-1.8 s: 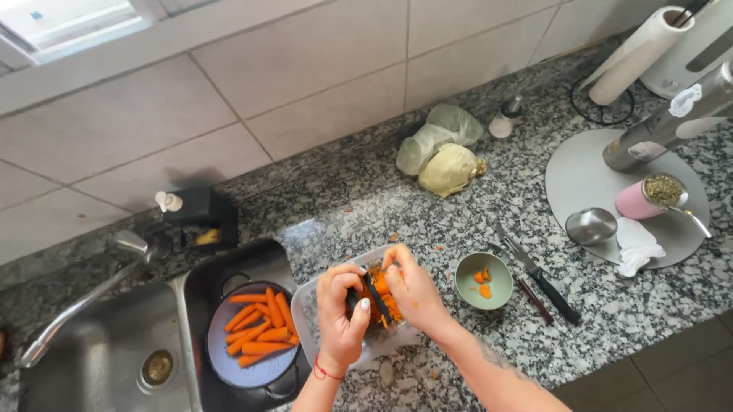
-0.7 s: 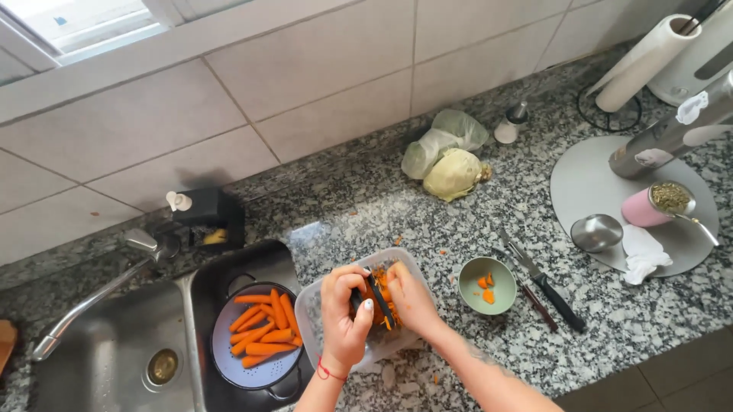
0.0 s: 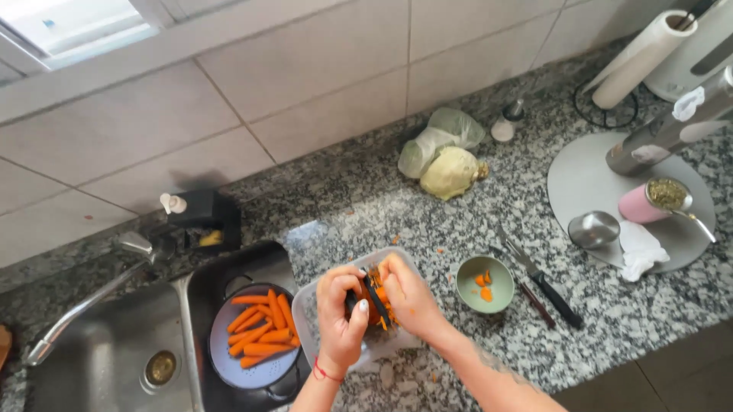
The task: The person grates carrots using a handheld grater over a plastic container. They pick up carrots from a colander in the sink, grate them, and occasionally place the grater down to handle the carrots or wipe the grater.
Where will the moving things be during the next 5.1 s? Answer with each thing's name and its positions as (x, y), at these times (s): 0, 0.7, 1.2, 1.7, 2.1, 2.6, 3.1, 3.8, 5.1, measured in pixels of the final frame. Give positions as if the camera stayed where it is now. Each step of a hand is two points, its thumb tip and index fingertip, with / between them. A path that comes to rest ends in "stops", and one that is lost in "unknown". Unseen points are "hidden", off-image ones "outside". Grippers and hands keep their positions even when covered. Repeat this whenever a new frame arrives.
right hand: (384, 269)/(388, 279) (382, 269)/(385, 280) (379, 270)/(382, 279) (377, 274)/(383, 284) (382, 274)/(386, 283) (386, 281)/(385, 282) (384, 280)/(383, 284) (381, 279)/(386, 288) (379, 282)/(383, 294)

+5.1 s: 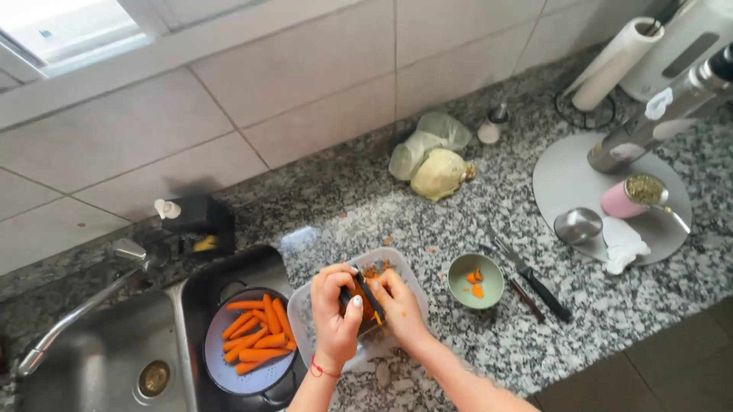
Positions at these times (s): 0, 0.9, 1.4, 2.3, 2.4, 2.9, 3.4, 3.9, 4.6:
short carrot stub: (376, 284) (383, 297) (376, 287) (395, 278) (397, 290) (393, 292) (388, 294) (384, 296) hidden
right hand: (373, 287)/(377, 299) (381, 295)/(378, 289) (375, 286)/(382, 296) (396, 294)/(396, 292) (394, 291)/(394, 290) (399, 280)/(394, 274) (392, 283)/(390, 287) (380, 293)/(378, 296) (376, 281)/(385, 306)

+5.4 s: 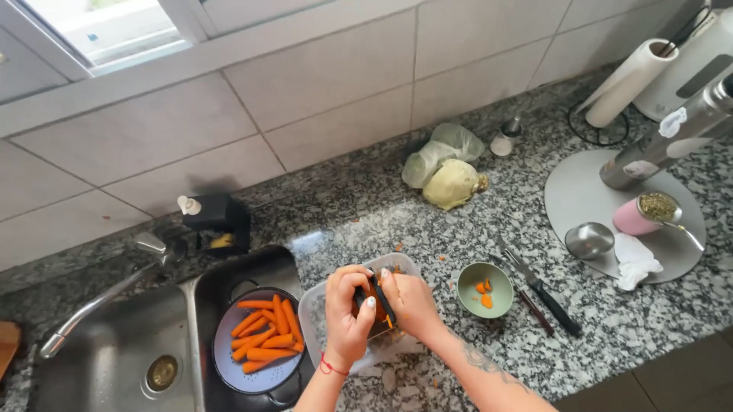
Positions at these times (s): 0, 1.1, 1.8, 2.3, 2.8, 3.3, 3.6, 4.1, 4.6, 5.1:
box grater with black handle: (377, 304) (370, 313) (370, 313) (370, 313) (370, 313) (385, 302) (383, 304) (383, 297) (384, 291) (385, 291)
short carrot stub: hidden (472, 278) hidden hidden hidden hidden hidden (486, 288) stops
whole peeled carrot: (277, 342) hidden (270, 342) (358, 275) (464, 279) (425, 286) (420, 282) (412, 287) (410, 275) (408, 275)
left hand: (370, 290)/(370, 290) (262, 311)/(255, 291) (279, 338)/(283, 330) (359, 289)/(358, 276) (394, 312)/(385, 269) (379, 285)/(378, 283) (377, 283)/(373, 290) stops
right hand: (384, 273)/(390, 301) (465, 285)/(468, 278) (413, 293)/(404, 265) (372, 293)/(370, 253) (479, 276)/(473, 269) (426, 273)/(429, 281) (426, 254)/(423, 274) (415, 271)/(413, 283) (412, 260)/(411, 277) (411, 260)/(409, 276)

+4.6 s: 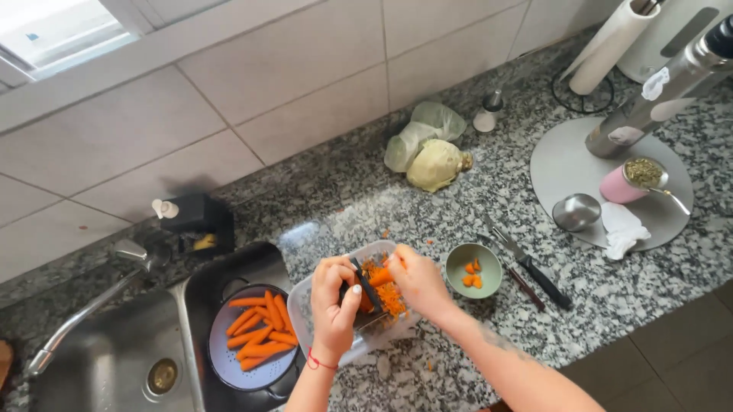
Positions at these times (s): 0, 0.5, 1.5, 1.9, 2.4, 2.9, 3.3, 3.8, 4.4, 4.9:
box grater with black handle: (363, 293) (364, 292) (362, 302) (363, 292) (363, 295) (361, 296) (365, 293) (364, 289) (359, 297) (322, 335)
whole peeled carrot: (391, 274) (389, 274) (391, 289) (391, 285) (386, 287) (383, 286) (384, 282) (383, 274) (381, 284) (346, 324)
left hand: (354, 283)/(352, 294) (356, 282)/(353, 293) (355, 287)/(353, 297) (355, 287)/(352, 295) (354, 287)/(353, 295) (355, 287)/(351, 297) (356, 286)/(352, 298) (355, 291)/(353, 297) (378, 316)/(351, 297) (340, 358)/(297, 343)
right hand: (393, 258)/(394, 274) (392, 258)/(391, 274) (391, 266)/(398, 284) (394, 272)/(400, 286) (390, 270)/(395, 287) (388, 271)/(394, 287) (384, 271)/(394, 285) (384, 265)/(394, 278) (379, 272)/(390, 284) (343, 306)/(356, 314)

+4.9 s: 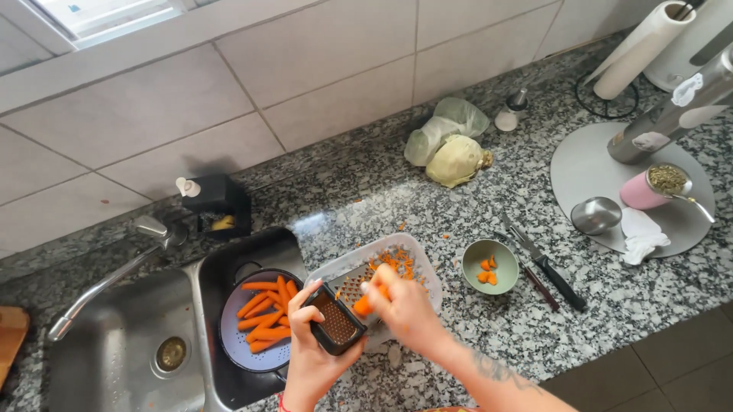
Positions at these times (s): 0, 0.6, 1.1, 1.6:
whole peeled carrot: (369, 302) (366, 288) (384, 276) (364, 290)
right hand: (367, 284)/(378, 293) (364, 276)/(379, 286) (380, 266)/(389, 274) (368, 273)/(380, 282)

